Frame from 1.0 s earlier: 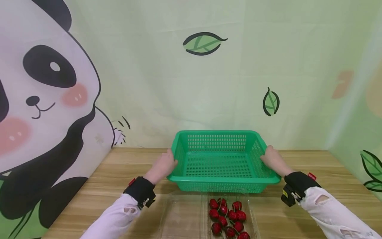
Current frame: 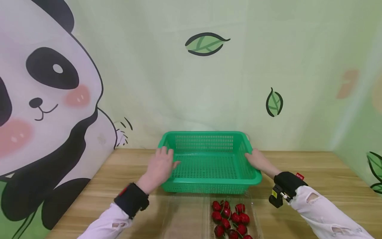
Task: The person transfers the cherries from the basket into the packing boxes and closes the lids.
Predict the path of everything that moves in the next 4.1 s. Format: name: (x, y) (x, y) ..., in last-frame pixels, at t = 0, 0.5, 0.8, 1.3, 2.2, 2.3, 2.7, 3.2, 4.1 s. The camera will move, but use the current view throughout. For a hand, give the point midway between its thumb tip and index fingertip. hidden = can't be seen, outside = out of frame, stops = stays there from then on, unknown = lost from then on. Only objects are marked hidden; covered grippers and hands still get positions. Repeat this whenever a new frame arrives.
green plastic basket: (208, 163) (203, 162) (187, 161) (155, 161) (141, 162) stops
clear plastic clamshell box: (213, 218) (213, 218) (213, 218) (213, 218) (213, 218) (213, 218) (213, 218) (219, 217) (237, 208)
left hand: (181, 160) (196, 181) (181, 179) (153, 177) (163, 179) (175, 187) (211, 228) outside (228, 224)
right hand: (240, 153) (243, 153) (246, 158) (245, 164) (233, 171) (230, 173) (225, 181) (228, 185) (250, 181)

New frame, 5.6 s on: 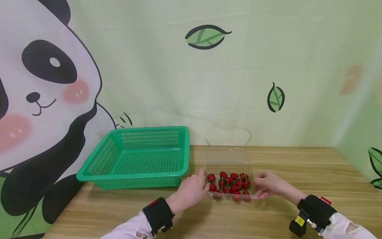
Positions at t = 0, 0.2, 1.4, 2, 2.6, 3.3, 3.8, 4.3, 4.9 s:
left hand: (203, 176) (203, 178) (204, 182) (204, 181) (204, 180) (203, 179) (204, 183) (205, 185) (204, 180)
right hand: (247, 180) (247, 180) (239, 153) (247, 147) (251, 164) (250, 168) (249, 168) stops

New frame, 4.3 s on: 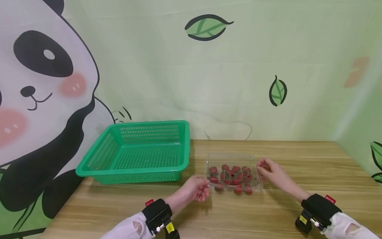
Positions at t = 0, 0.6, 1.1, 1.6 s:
right hand: (250, 164) (251, 166) (248, 176) (249, 177)

